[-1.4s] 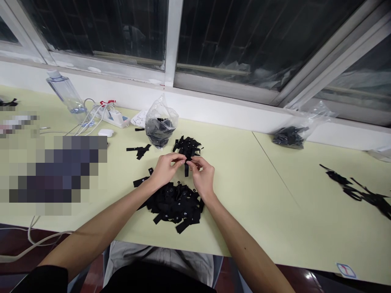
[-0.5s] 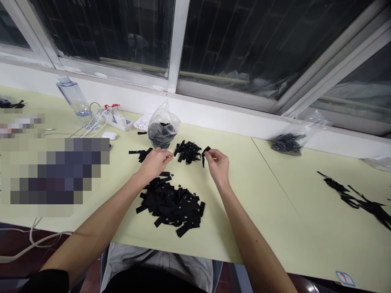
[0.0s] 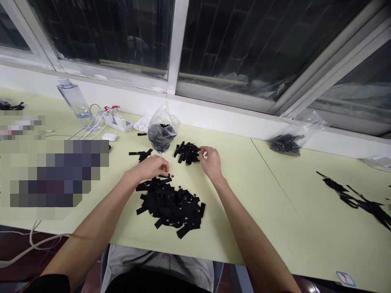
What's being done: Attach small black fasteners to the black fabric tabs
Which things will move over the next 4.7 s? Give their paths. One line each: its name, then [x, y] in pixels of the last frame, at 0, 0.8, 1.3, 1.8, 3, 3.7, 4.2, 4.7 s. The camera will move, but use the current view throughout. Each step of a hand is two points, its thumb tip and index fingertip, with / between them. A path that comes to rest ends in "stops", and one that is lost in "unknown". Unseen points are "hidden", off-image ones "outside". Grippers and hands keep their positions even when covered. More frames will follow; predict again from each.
black fabric tab: [164, 174] [181, 166] [190, 167] [183, 165] [186, 167] [185, 170] [184, 165] [185, 167]
left hand: [169, 175]/[167, 175] [179, 163]/[177, 166] [176, 159]/[175, 159] [182, 168]/[186, 166] [185, 168]/[187, 166] [183, 167]/[187, 166] [181, 167]/[185, 165] [181, 169]/[185, 168]
right hand: [201, 154]/[198, 149] [181, 171]/[179, 169] [186, 167]/[187, 166] [187, 167]/[183, 166] [195, 162]/[192, 158] [189, 165]/[187, 170] [188, 167]/[184, 167] [186, 170]/[182, 169]

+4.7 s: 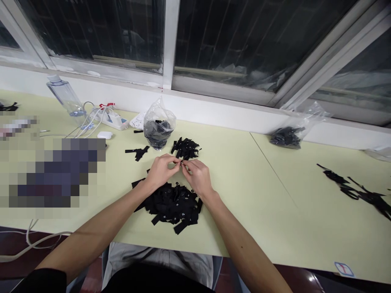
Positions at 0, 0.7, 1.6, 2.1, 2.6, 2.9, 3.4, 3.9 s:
black fabric tab: [181, 163] [180, 161] [182, 163] [182, 170] [182, 173] [181, 166] [182, 164] [183, 168]
left hand: [179, 165]/[182, 164] [179, 164]/[183, 162] [181, 163]/[182, 162] [181, 170]/[181, 172] [182, 170]/[187, 171] [181, 165]/[187, 164] [182, 162]/[186, 162] [186, 171]/[183, 166]
right hand: [184, 166]/[180, 165] [181, 166]/[180, 166] [186, 166]/[182, 168] [190, 171]/[189, 175] [194, 170]/[191, 172] [193, 169]/[189, 172] [185, 170]/[182, 160] [191, 166]/[183, 165]

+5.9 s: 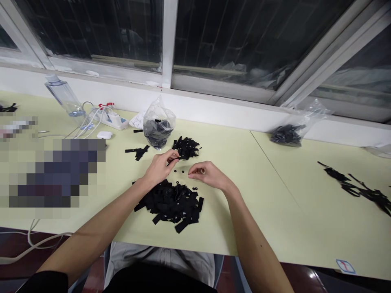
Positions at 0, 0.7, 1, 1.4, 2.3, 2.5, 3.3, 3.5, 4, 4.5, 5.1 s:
black fabric tab: [177, 159] [180, 163] [180, 160] [180, 161] [177, 157] [179, 158] [183, 162] stops
left hand: [178, 161]/[180, 159] [179, 161]/[181, 160] [177, 159]/[179, 160] [176, 159]/[182, 162] [173, 157]/[182, 154] [178, 161]/[186, 155] [183, 166]/[190, 154] [183, 166]/[190, 154] [185, 168]/[192, 157] stops
right hand: [190, 176]/[190, 178] [191, 187]/[189, 189] [188, 173]/[187, 178] [188, 166]/[187, 166] [188, 163]/[187, 163] [188, 162]/[187, 161] [187, 161]/[186, 162] [187, 161]/[187, 161] [186, 162]/[187, 160] [186, 162]/[186, 163] [186, 162]/[185, 163]

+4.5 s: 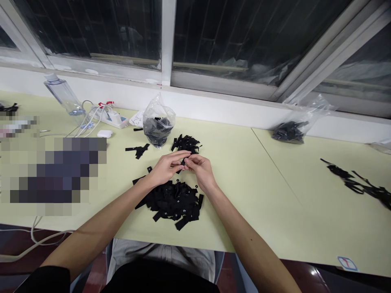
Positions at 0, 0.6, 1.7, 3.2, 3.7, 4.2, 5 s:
black fabric tab: [183, 162] [184, 162] [195, 157] [190, 157] [184, 162] [184, 162] [186, 158]
left hand: [185, 166]/[192, 155] [184, 165]/[193, 156] [183, 159]/[189, 154] [177, 164]/[180, 167] [182, 158]/[183, 159] [183, 158]/[185, 159] [182, 156]/[186, 155]
right hand: [186, 160]/[186, 161] [186, 160]/[185, 161] [201, 152]/[200, 150] [191, 156]/[192, 154] [187, 161]/[185, 160] [190, 161]/[187, 161] [191, 157]/[191, 157]

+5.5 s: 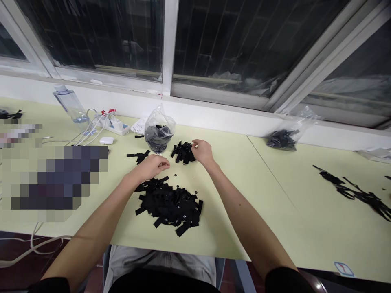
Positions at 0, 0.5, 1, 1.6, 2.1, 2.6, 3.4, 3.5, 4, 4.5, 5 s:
black fabric tab: [163, 179] [164, 180] [177, 167] [179, 159] [176, 163] [179, 166] stops
left hand: [172, 168]/[170, 170] [154, 172]/[154, 172] [176, 169]/[179, 168] [179, 161]/[177, 159] [178, 166]/[177, 161] [178, 167]/[180, 166] [179, 164]/[183, 161] [180, 164]/[182, 162] [181, 165]/[184, 165] [181, 165]/[184, 165] [180, 168]/[183, 169]
right hand: [195, 147]/[191, 144] [168, 180]/[166, 180] [184, 165]/[181, 168] [190, 164]/[186, 166] [185, 167]/[178, 166] [185, 168]/[179, 166] [187, 166]/[185, 165] [187, 166]/[185, 164] [186, 167]/[182, 165] [185, 167]/[180, 165] [184, 169]/[181, 173]

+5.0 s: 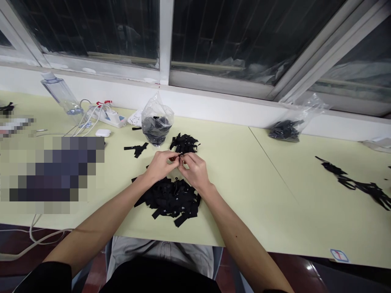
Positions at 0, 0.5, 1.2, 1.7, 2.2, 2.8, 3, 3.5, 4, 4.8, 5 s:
black fabric tab: [179, 155] [179, 157] [180, 157] [177, 161] [178, 165] [178, 161] stops
left hand: [178, 159]/[182, 161] [179, 157]/[180, 161] [180, 158]/[182, 156] [176, 159]/[180, 159] [176, 164]/[179, 164] [177, 161]/[180, 161] [177, 160]/[181, 158] [179, 159]/[182, 159] [179, 158]/[180, 159] [169, 146]/[168, 148] [177, 153]/[177, 155]

